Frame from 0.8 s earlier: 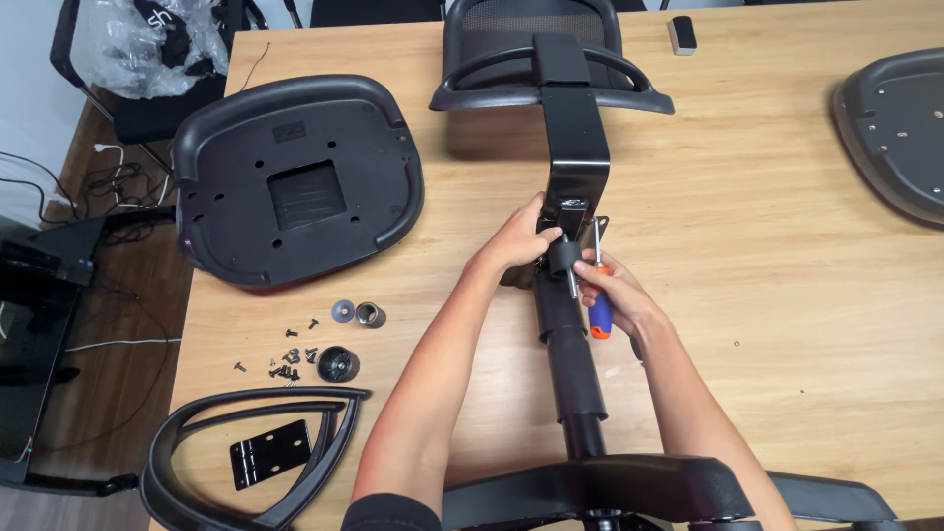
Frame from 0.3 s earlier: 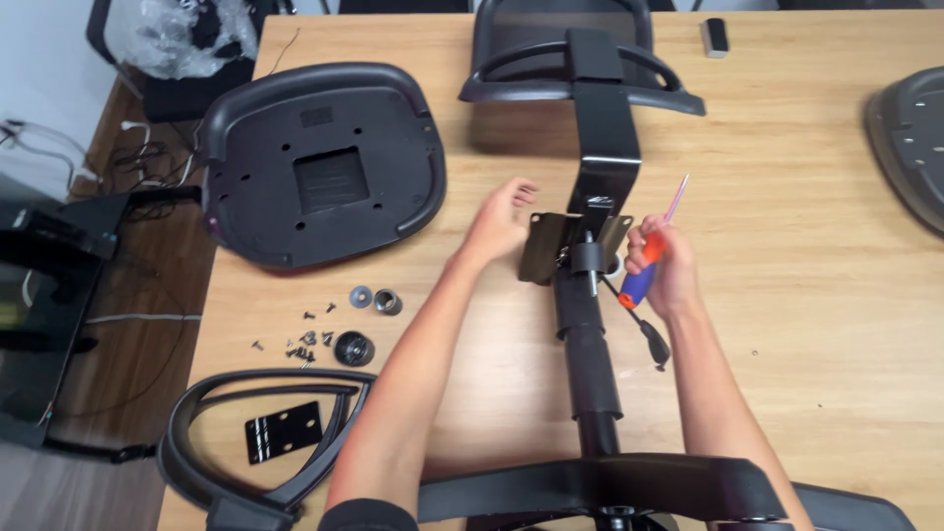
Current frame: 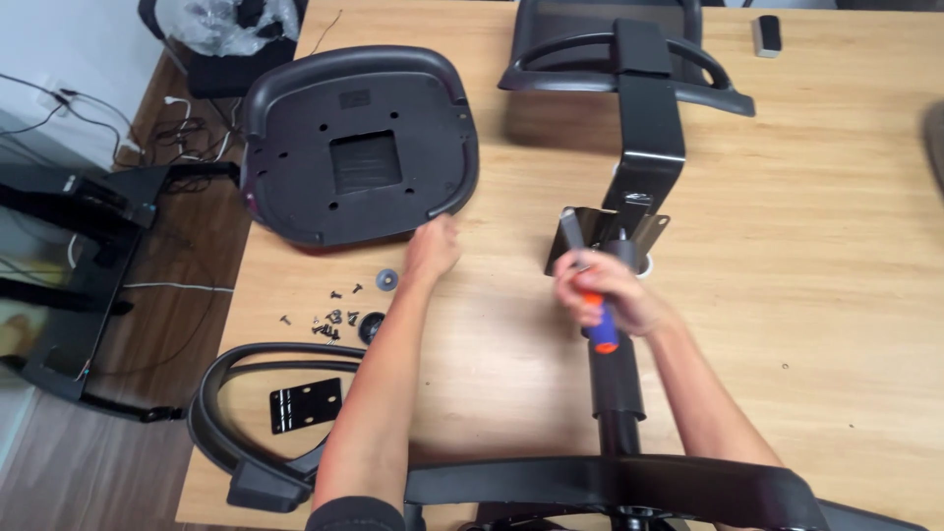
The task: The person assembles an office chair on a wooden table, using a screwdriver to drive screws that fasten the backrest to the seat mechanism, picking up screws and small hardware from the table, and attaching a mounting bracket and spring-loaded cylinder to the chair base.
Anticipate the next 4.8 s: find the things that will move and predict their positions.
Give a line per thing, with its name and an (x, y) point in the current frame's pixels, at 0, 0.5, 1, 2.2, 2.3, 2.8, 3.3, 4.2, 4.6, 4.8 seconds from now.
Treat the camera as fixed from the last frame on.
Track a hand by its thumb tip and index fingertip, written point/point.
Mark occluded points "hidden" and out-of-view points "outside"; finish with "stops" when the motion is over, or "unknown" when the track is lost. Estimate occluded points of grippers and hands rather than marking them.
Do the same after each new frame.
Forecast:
screwdriver with blue and orange handle: (593, 299) (533, 327) (546, 319) (698, 309) (700, 316) (674, 326) (676, 315) (661, 298) (657, 296) (654, 303)
metal coil spring: (439, 276) (479, 270) (522, 262) (674, 278) (672, 292) (638, 313) (637, 294) (627, 278) (627, 270) (627, 269)
left hand: (447, 236)/(452, 229) (418, 296)/(417, 270) (517, 242)/(517, 243) (605, 241)/(593, 227) (606, 263)/(594, 181) (619, 262)/(618, 178) (627, 259)/(634, 185) (618, 257)/(625, 186) (628, 252)/(622, 193) (636, 243)/(626, 193)
right hand: (579, 279)/(564, 280) (515, 319)/(505, 317) (527, 285)/(529, 313) (683, 259)/(678, 275) (676, 271)/(676, 289) (634, 296)/(640, 311) (641, 276)/(644, 296) (632, 262)/(640, 279) (628, 276)/(634, 264) (623, 281)/(624, 269)

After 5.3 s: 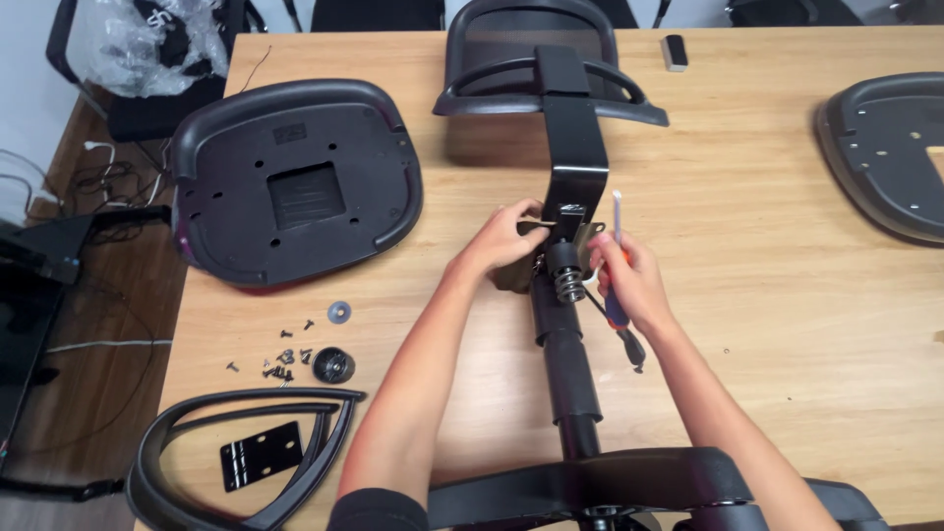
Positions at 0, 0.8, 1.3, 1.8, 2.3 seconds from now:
screwdriver with blue and orange handle: (617, 273) (437, 335) (447, 334) (514, 274) (602, 284)
round grey metal washer: (339, 311) (318, 308) (324, 297) (449, 251) (548, 271)
left hand: (549, 234)/(542, 210) (338, 325)/(327, 305) (335, 312)/(330, 312) (458, 249)/(464, 251) (545, 274)/(547, 268)
right hand: (603, 236)/(590, 248) (416, 340)/(425, 346) (423, 337)/(435, 346) (490, 270)/(496, 254) (573, 279)/(576, 287)

